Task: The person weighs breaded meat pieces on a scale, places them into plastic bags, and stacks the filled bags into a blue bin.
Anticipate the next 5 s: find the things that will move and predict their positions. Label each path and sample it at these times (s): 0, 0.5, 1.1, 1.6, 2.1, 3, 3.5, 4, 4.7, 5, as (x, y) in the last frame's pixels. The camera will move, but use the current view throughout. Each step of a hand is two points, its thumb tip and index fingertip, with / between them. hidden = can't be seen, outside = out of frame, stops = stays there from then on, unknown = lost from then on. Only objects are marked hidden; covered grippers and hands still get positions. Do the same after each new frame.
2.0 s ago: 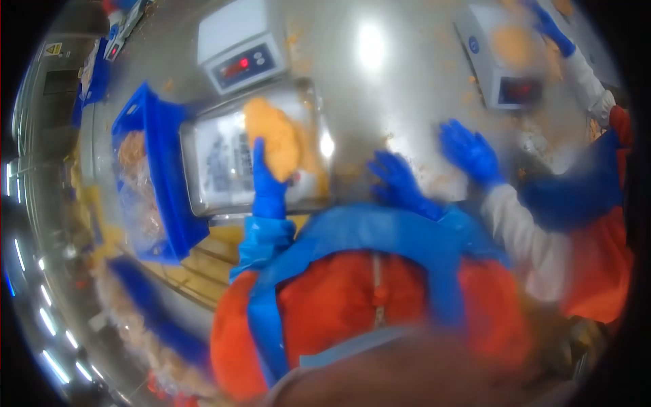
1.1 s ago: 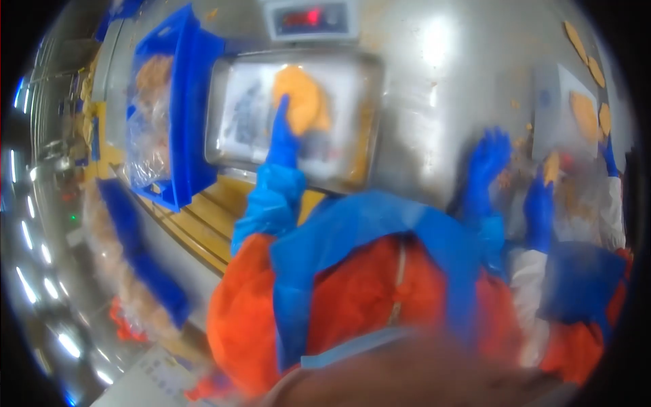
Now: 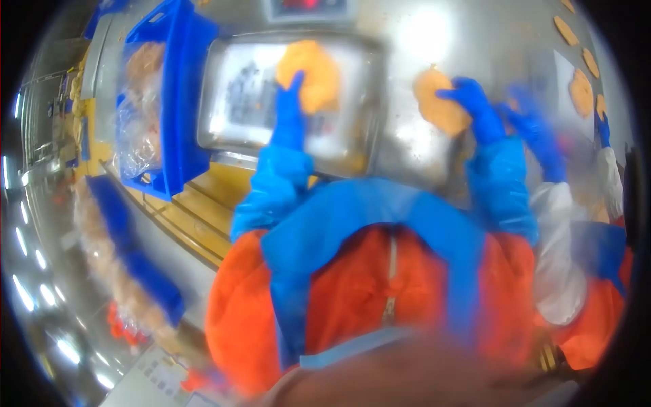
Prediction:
breaded meat cutlet: (308, 75) (409, 87) (417, 111) (423, 128) (430, 126) (308, 103) hidden hidden hidden hidden
breaded meat cutlet: (440, 100) (454, 100) (444, 110) (437, 118) (441, 120) hidden hidden hidden hidden hidden
breaded meat cutlet: hidden (480, 80) (480, 80) (480, 80) (480, 80) (480, 80) (480, 80) (490, 76) (490, 138) (455, 133)
left hand: (300, 74)/(295, 67) (388, 97)/(384, 84) (450, 134)/(453, 89) (331, 101)/(323, 74) (327, 91)/(320, 69) (291, 111)/(289, 103) (340, 127)/(348, 102) (450, 68)/(445, 51) (438, 79)/(430, 75) (375, 131)/(330, 103)
right hand: (443, 94)/(450, 83) (437, 117)/(435, 91) (432, 141)/(436, 113) (437, 149)/(436, 119) (440, 148)/(445, 115) (311, 123)/(305, 98) (293, 116)/(292, 95) (471, 81)/(502, 67) (492, 136)/(501, 118) (453, 148)/(472, 115)

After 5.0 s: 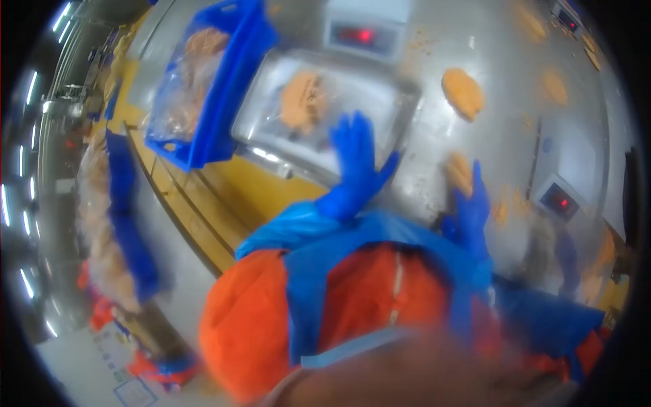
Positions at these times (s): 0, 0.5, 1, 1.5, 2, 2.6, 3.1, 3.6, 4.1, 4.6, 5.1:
breaded meat cutlet: (460, 174) (346, 127) (310, 96) hidden hidden hidden hidden hidden hidden hidden hidden
clear printed plastic bag: (310, 105) (319, 116) (311, 102) (310, 92) (358, 38) outside outside outside (205, 38) (211, 40) (211, 40)
breaded meat cutlet: (463, 92) (463, 92) (463, 92) (463, 92) (463, 92) (463, 92) (463, 92) (463, 92) (459, 90) (463, 115) (457, 134)
left hand: (394, 153)/(365, 119) (316, 149)/(313, 139) (304, 123)/(304, 117) (335, 123)/(343, 140) (377, 88)/(388, 87) (348, 108)/(355, 98) outside outside (206, 18)/(201, 18) (405, 167)/(412, 144) (397, 169)/(414, 153)
right hand: (456, 189)/(477, 163) (360, 119)/(352, 117) (320, 109)/(328, 84) (306, 78)/(306, 67) (369, 31)/(374, 27) (479, 73)/(474, 70) (413, 92)/(413, 87) (414, 103)/(412, 98) (445, 100)/(453, 94) (449, 132)/(466, 120) (450, 151)/(474, 135)

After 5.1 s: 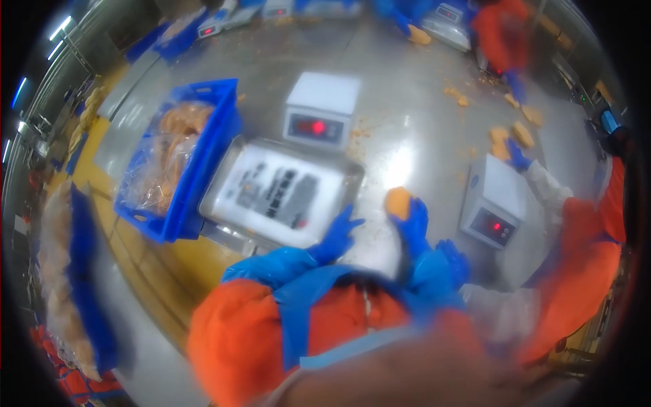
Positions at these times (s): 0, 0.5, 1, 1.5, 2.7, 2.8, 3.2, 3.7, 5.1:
breaded meat cutlet: (399, 202) (399, 205) (399, 205) (399, 205) (397, 205) (393, 207) (394, 217) (399, 242) (383, 228)
breaded meat cutlet: hidden hidden hidden (507, 190) (507, 190) (507, 190) (374, 147) (385, 202) (374, 239)
left hand: (349, 238)/(363, 223) (353, 233)/(362, 220) (354, 232)/(362, 218) (355, 231)/(361, 217) (354, 231)/(361, 216) (355, 231)/(360, 215) (390, 164)/(391, 145) (391, 194)/(399, 171) (291, 165)/(297, 165)
right hand: (394, 216)/(412, 198) (392, 219)/(411, 202) (393, 218)/(412, 202) (393, 217)/(412, 201) (393, 217)/(412, 201) (390, 220)/(406, 202) (390, 234)/(409, 209) (406, 239)/(403, 231) (383, 243)/(390, 219)

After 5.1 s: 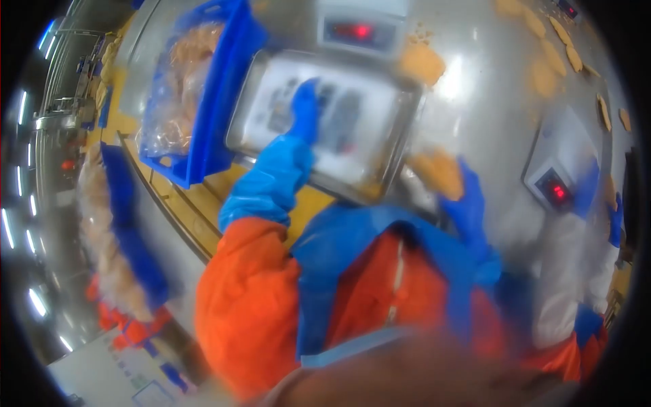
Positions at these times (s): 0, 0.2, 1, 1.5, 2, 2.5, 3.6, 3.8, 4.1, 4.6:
breaded meat cutlet: (442, 173) (434, 182) (327, 124) hidden hidden hidden hidden hidden hidden hidden
breaded meat cutlet: (429, 173) (423, 191) hidden hidden hidden hidden hidden hidden hidden hidden
breaded meat cutlet: (421, 64) (421, 64) (421, 64) (421, 64) (424, 45) (445, 149) (345, 178) (347, 181) hidden hidden
breaded meat cutlet: hidden hidden (441, 120) (441, 120) (481, 153) (476, 157) (354, 170) (356, 176) (346, 175) (341, 135)
clear printed plastic bag: (317, 112) (315, 109) (313, 105) (340, 106) (338, 114) (336, 123) (289, 127) (287, 136) (299, 142) (307, 128)
left hand: (328, 83)/(336, 80) (362, 134)/(362, 106) (328, 141)/(335, 120) (372, 136)/(382, 126) (443, 68)/(444, 43) (400, 135)/(392, 102) (287, 157)/(280, 144) (315, 177)/(319, 160) (326, 166)/(328, 155) (335, 164)/(340, 157)
right hand: (440, 192)/(453, 163) (432, 198)/(439, 172) (334, 140)/(330, 123) (400, 134)/(397, 125) (478, 161)/(489, 154) (484, 158)/(470, 143) (362, 190)/(346, 161) (364, 186)/(357, 160) (350, 187)/(348, 165) (348, 121)/(349, 112)

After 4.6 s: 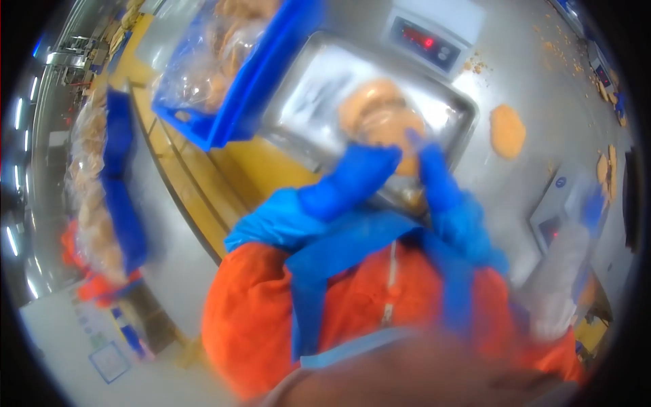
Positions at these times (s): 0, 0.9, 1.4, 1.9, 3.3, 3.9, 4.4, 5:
clear printed plastic bag: (380, 122) outside outside outside outside outside hidden hidden
breaded meat cutlet: (508, 130) (508, 130) hidden hidden (528, 189) (503, 175) (514, 199) (499, 204)
breaded meat cutlet: hidden hidden hidden hidden hidden hidden (545, 212) (513, 210)
left hand: (395, 165)/(401, 160) (449, 9)/outside outside outside (458, 178)/(473, 167) (512, 172)/(508, 168) (462, 152)/(474, 137) (507, 148)/(510, 141)
right hand: (410, 126)/(409, 118) (513, 45)/(524, 42) outside outside (522, 207)/(533, 201) (507, 189)/(517, 180) (517, 215)/(515, 204) (508, 213)/(520, 200)

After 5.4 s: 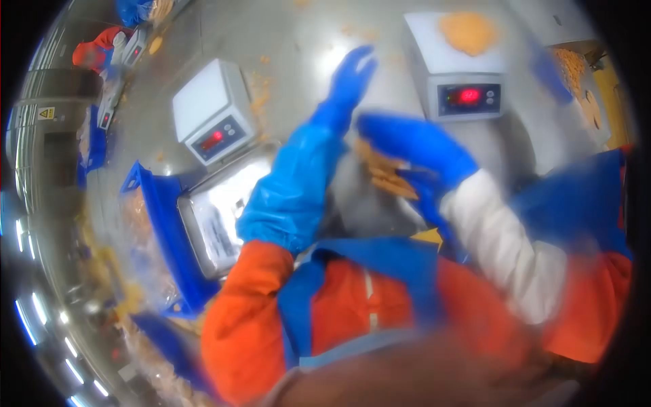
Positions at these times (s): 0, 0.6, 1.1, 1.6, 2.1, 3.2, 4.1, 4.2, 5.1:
breaded meat cutlet: (387, 175) (369, 186) (345, 196) (290, 208) (229, 220) hidden hidden hidden hidden
breaded meat cutlet: hidden hidden (324, 130) (324, 130) (324, 130) (391, 163) (384, 179) (372, 195) (210, 229)
clear printed plastic bag: (228, 209) (228, 209) (232, 222) (233, 223) (219, 222) (239, 220) (239, 220) (239, 220) (220, 211)
left hand: (375, 73)/(370, 57) (330, 168)/(333, 156) (267, 205)/(253, 190) (262, 211)/(260, 203) (251, 238)/(244, 223) (339, 173)/(335, 149) (360, 172)/(359, 160) (321, 224)/(307, 204) (231, 251)/(221, 237)
right hand: (398, 173)/(390, 158) (385, 206)/(379, 182) (362, 208)/(353, 178) (297, 216)/(297, 198) (239, 221)/(239, 217) (392, 149)/(405, 136) (402, 175)/(398, 155) (392, 191)/(381, 169) (217, 201)/(215, 184)

